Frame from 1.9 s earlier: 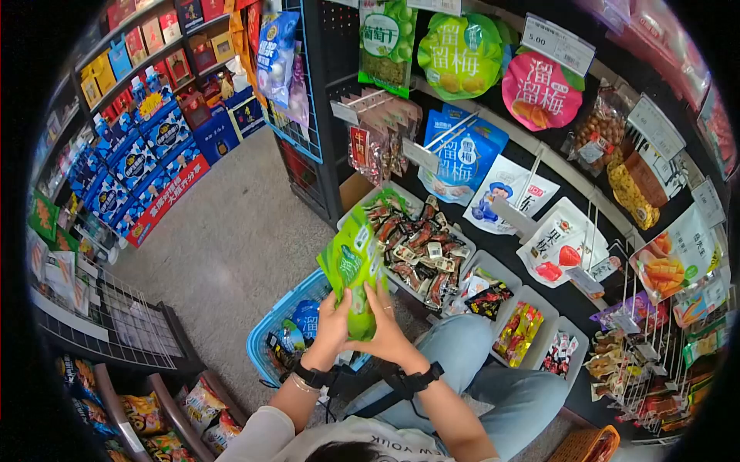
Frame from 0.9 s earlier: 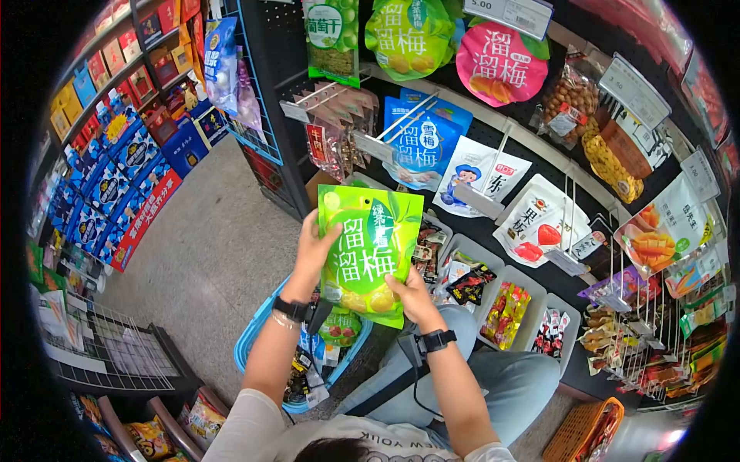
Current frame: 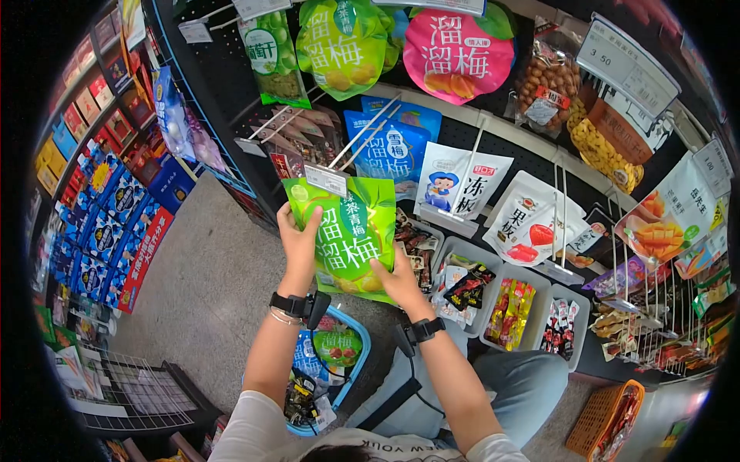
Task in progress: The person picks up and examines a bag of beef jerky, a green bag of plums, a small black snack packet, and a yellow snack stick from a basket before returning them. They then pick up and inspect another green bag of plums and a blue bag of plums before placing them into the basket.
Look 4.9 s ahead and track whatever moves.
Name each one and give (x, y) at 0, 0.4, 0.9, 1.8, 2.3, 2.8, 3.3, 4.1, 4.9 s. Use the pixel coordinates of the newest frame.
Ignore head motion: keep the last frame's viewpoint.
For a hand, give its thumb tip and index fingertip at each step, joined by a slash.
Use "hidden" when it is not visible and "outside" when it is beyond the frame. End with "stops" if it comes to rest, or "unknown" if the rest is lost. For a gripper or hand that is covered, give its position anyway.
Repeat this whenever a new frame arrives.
rectangular green plum bag: (345, 237) (350, 224) (354, 216) (365, 192) (376, 174) stops
round green plum bag with yellow label: (336, 343) (336, 343) (336, 343) (336, 343) (336, 343) (336, 343) (331, 344) (312, 341) (339, 327)
left hand: (318, 210)/(299, 201) (325, 196)/(306, 184) (332, 186)/(304, 177) (364, 168)/(331, 150) (371, 159)/(351, 152) (306, 287)/(287, 271) (313, 354)/(303, 348) (295, 346)/(297, 343) (315, 335)/(317, 324)
right hand: (372, 261)/(379, 240) (376, 246)/(386, 222) (374, 240)/(386, 219) (380, 218)/(395, 203) (387, 216)/(409, 199) (334, 298)/(335, 292) (330, 354)/(331, 348) (328, 344)/(337, 349) (358, 326)/(355, 316)

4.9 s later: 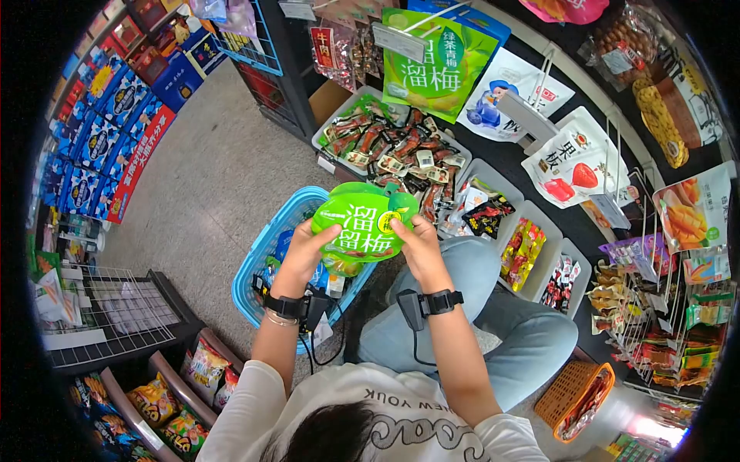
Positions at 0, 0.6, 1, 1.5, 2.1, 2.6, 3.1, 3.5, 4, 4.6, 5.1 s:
round green plum bag with yellow label: (364, 223) (375, 218) (371, 193) (379, 221) (386, 217) (373, 204) (408, 46) outside outside outside outside
left hand: (338, 227)/(341, 215) (349, 217)/(349, 203) (394, 233)/(370, 195) (356, 213)/(359, 207) (360, 211)/(352, 193) (357, 219)/(359, 207) (374, 11)/outside outside outside unknown
right hand: (393, 221)/(390, 210) (391, 240)/(390, 220) (372, 245)/(379, 209) (412, 226)/(411, 213) (403, 241)/(405, 225) (394, 253)/(403, 223) (438, 58)/(486, 30) outside outside outside outside

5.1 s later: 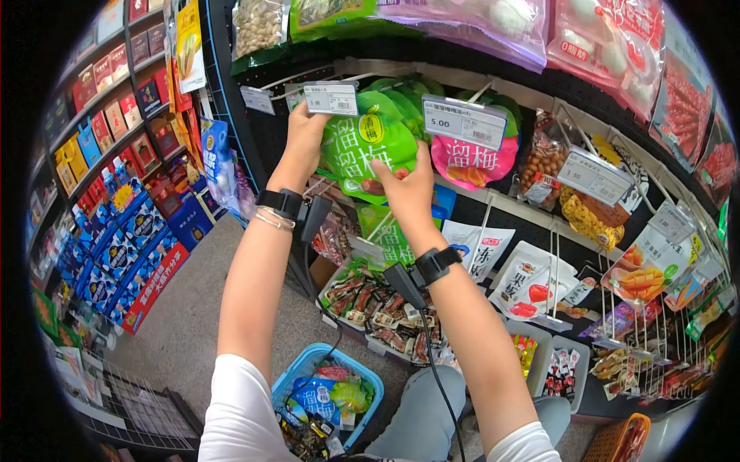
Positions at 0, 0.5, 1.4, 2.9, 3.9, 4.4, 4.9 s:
round green plum bag with yellow label: (367, 146) (377, 143) (396, 120) stops
round lime-yellow plum bag: (351, 395) (351, 395) (351, 395) (331, 391) (358, 388) (362, 370) (349, 367)
left hand: (333, 104)/(335, 94) (352, 102)/(349, 94) (312, 367)/(301, 356) (319, 391)/(321, 390) (340, 378)/(343, 377) (337, 370)/(329, 360) (337, 373)/(339, 367)
right hand: (377, 161)/(402, 136) (381, 159)/(412, 138) (337, 361)/(338, 354) (352, 389)/(356, 390) (367, 381)/(368, 377) (363, 382)/(369, 368) (369, 381)/(374, 366)

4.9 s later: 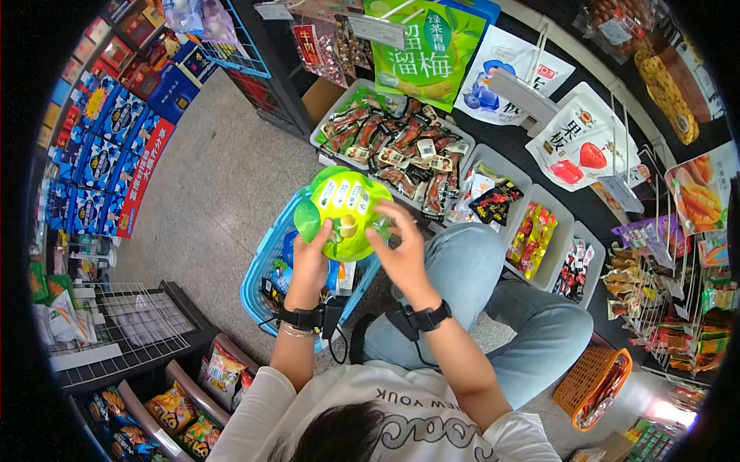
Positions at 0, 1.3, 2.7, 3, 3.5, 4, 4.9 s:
round lime-yellow plum bag: (343, 213) (336, 189) outside outside hidden outside outside
left hand: (326, 221)/(331, 213) (351, 209)/(339, 183) unknown
right hand: (371, 233)/(379, 210) (341, 252)/(340, 214) outside outside unknown

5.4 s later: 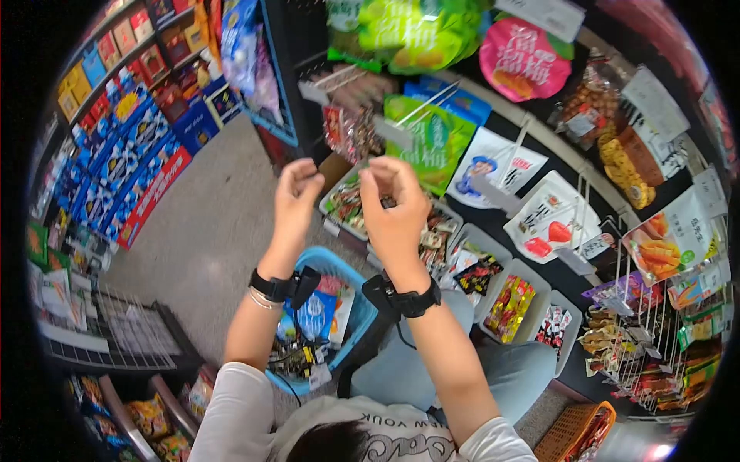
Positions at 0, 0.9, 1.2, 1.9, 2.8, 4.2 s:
round red plum bag: (330, 286) (330, 286) (327, 286) (332, 286) (340, 272) (398, 266)
blue plum bag: (316, 315) (308, 306) (305, 304) (318, 316) stops
left hand: (320, 177)/(312, 164) (321, 292)/(318, 297) (322, 289)/(323, 292) (314, 278)/(314, 273) (357, 290)/(346, 273) (387, 237)/(386, 224)
right hand: (367, 175)/(374, 164) (348, 301)/(350, 295) (346, 299)/(347, 293) (345, 296)/(343, 283) (345, 303)/(349, 272) (410, 288)/(409, 264)

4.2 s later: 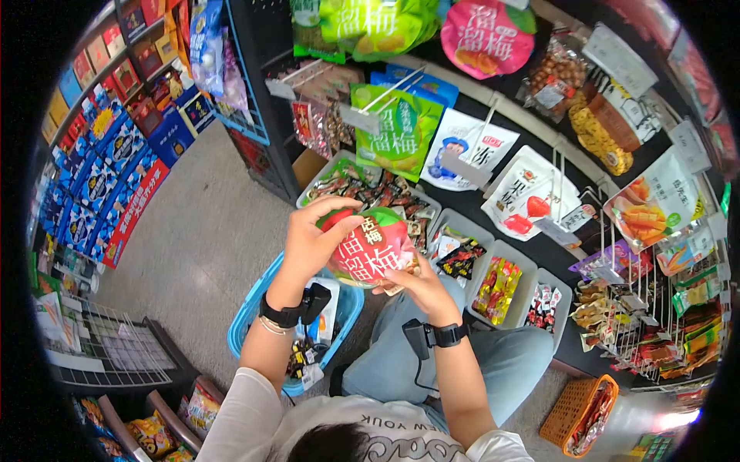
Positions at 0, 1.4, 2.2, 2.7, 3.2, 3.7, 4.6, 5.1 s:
round red plum bag: (370, 247) (488, 47) (488, 50) (488, 52) (483, 51) (483, 41) (493, 38) (493, 38)
left hand: (357, 219)/(355, 207) outside outside outside outside (469, 61)/(453, 14) (291, 309)/(285, 301) (283, 301)/(270, 301)
right hand: (387, 271)/(385, 247) (517, 62)/(511, 56) (525, 65)/(516, 63) (524, 69)/(515, 71) (521, 67)/(512, 66) (498, 64)/(506, 76) (311, 295)/(312, 289) (324, 302)/(327, 297)

